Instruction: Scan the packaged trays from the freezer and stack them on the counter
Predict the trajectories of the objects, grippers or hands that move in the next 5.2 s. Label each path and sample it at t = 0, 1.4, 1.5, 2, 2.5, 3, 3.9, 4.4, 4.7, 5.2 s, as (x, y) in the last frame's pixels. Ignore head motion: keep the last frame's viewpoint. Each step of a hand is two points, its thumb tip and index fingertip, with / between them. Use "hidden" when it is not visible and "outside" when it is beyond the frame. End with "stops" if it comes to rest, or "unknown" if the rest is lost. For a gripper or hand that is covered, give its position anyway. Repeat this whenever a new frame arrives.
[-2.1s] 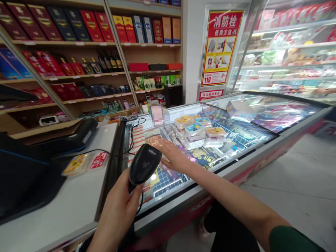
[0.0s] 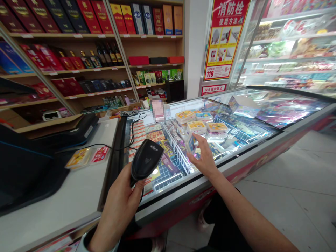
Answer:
black handheld barcode scanner: (146, 160) (147, 156) (148, 155) (155, 151) (156, 152) (157, 152) (157, 153) (158, 153) (160, 155) (151, 160)
clear tray with blue label: (190, 141) (176, 128) (174, 127) (172, 128) (172, 129) (171, 130) (171, 130) (171, 130) (167, 134) (129, 144)
left hand: (144, 176)/(141, 161) (146, 170)/(144, 157) (147, 169)/(145, 156) (153, 163)/(152, 153) (153, 165)/(152, 153) (153, 165)/(153, 155) (153, 165)/(154, 157) (154, 166)/(154, 156) (154, 170)/(155, 159) (144, 177)/(147, 159)
right hand: (189, 153)/(193, 135) (185, 125)/(178, 120) (182, 123)/(176, 118) (180, 125)/(173, 121) (179, 126)/(171, 122) (178, 126)/(171, 122) (179, 126)/(171, 123) (178, 126)/(170, 123) (174, 128)/(164, 127) (123, 149)/(123, 140)

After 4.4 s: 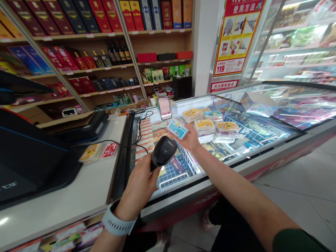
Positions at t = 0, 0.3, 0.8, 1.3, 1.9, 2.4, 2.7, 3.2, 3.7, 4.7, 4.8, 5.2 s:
black handheld barcode scanner: (163, 152) (166, 154) (157, 160) (141, 163) (144, 162) (164, 155) (169, 147) (172, 140) (168, 142) (155, 135) (156, 135) (158, 137)
clear tray with blue label: (177, 129) (174, 133) (137, 141) (108, 151) (104, 150) stops
clear tray with yellow label: (204, 126) (204, 126) (204, 126) (204, 126) (204, 126) (204, 126) (204, 126) (202, 125) (204, 125) (178, 139) (177, 140) (178, 146)
left hand: (159, 165)/(160, 156) (159, 169)/(161, 158) (149, 176)/(152, 158) (134, 181)/(135, 163) (136, 180)/(138, 161) (156, 171)/(158, 158) (162, 161)/(163, 149) (164, 152)/(168, 140) (160, 153)/(164, 142) (150, 148)/(151, 137) stops
right hand: (185, 125)/(176, 121) (181, 126)/(171, 125) (130, 146)/(130, 137) (100, 163)/(106, 149) (104, 159)/(103, 150) (158, 152)/(152, 149) (194, 146)/(190, 135) (201, 134)/(200, 121) (208, 131)/(205, 117) (179, 148)/(167, 130) (176, 149)/(167, 132) (180, 153)/(172, 139)

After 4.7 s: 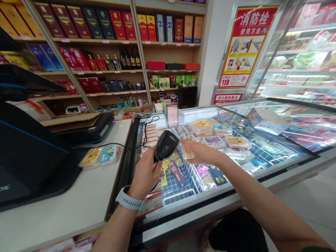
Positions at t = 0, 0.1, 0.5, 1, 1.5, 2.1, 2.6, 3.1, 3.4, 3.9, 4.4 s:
black handheld barcode scanner: (166, 146) (167, 146) (168, 147) (169, 148) (173, 151) stops
clear tray with yellow label: (187, 150) (186, 152) (186, 158) (187, 144) (184, 136) (184, 136) stops
left hand: (160, 159)/(161, 147) (160, 160)/(162, 147) (162, 161)/(164, 149) (163, 161)/(165, 149) (166, 164)/(169, 152) stops
right hand: (189, 161)/(177, 141) (185, 161)/(177, 142) (188, 166)/(180, 150) (190, 139)/(183, 140) (190, 132)/(184, 132) (189, 134)/(183, 133) stops

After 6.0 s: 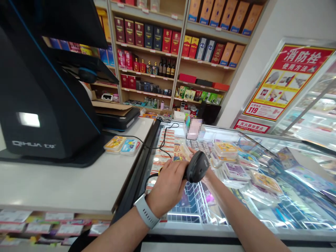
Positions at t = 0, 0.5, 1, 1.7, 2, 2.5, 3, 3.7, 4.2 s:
black handheld barcode scanner: (196, 167) (192, 161) (188, 159) (194, 163) (194, 165) (196, 168) stops
clear tray with yellow label: (186, 152) (141, 143) (130, 145) stops
left hand: (183, 180)/(192, 166) (180, 175)/(185, 159) (177, 173)/(180, 156) (180, 176)/(185, 161) (182, 177)/(189, 164) (184, 180)/(191, 167) stops
right hand: (189, 155)/(188, 148) (139, 150)/(138, 141) (129, 155)/(130, 146) (162, 156)/(160, 147) (185, 172)/(181, 163) (228, 178)/(227, 165) (229, 177)/(229, 167) (231, 178)/(244, 172) (233, 184)/(247, 174)

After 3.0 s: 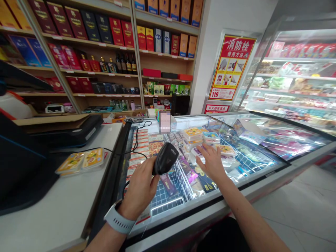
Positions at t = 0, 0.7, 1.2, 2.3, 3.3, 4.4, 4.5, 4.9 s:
black handheld barcode scanner: (165, 159) (165, 159) (165, 159) (163, 158) (164, 158) (165, 158) (163, 157) (168, 152)
clear tray with purple label: (203, 150) (203, 152) (202, 155) (178, 135) (178, 138) stops
left hand: (157, 173)/(160, 159) (157, 173)/(160, 160) (156, 173)/(159, 160) (156, 171)/(159, 158) (158, 172)/(160, 159) (157, 172)/(160, 161) (157, 170)/(160, 159) (159, 167)/(163, 154)
right hand: (198, 157)/(197, 148) (199, 157)/(208, 148) (201, 161)/(209, 149) (180, 145)/(186, 129) (179, 146)/(184, 134) (179, 147)/(184, 135) stops

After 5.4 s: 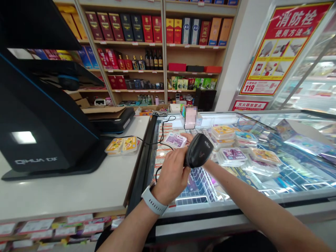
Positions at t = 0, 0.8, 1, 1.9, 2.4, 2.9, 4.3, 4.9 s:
black handheld barcode scanner: (198, 151) (182, 144) (181, 144) (179, 145) (180, 145) (185, 149) stops
clear tray with purple label: (175, 141) (123, 142) (122, 143) (112, 143) (115, 143) stops
clear tray with yellow-orange label: (224, 132) (224, 132) (224, 132) (224, 132) (224, 132) (224, 132) (213, 141) (211, 137)
left hand: (188, 165)/(192, 151) (174, 160)/(176, 146) (173, 161)/(174, 146) (172, 157)/(172, 145) (175, 157)/(175, 146) (181, 161)/(180, 150) stops
right hand: (183, 143)/(180, 135) (125, 154)/(133, 143) (124, 153)/(125, 145) (115, 151)/(111, 147) (139, 145)/(136, 135) (187, 144)/(186, 133) (215, 144)/(212, 135) (210, 145)/(213, 135)

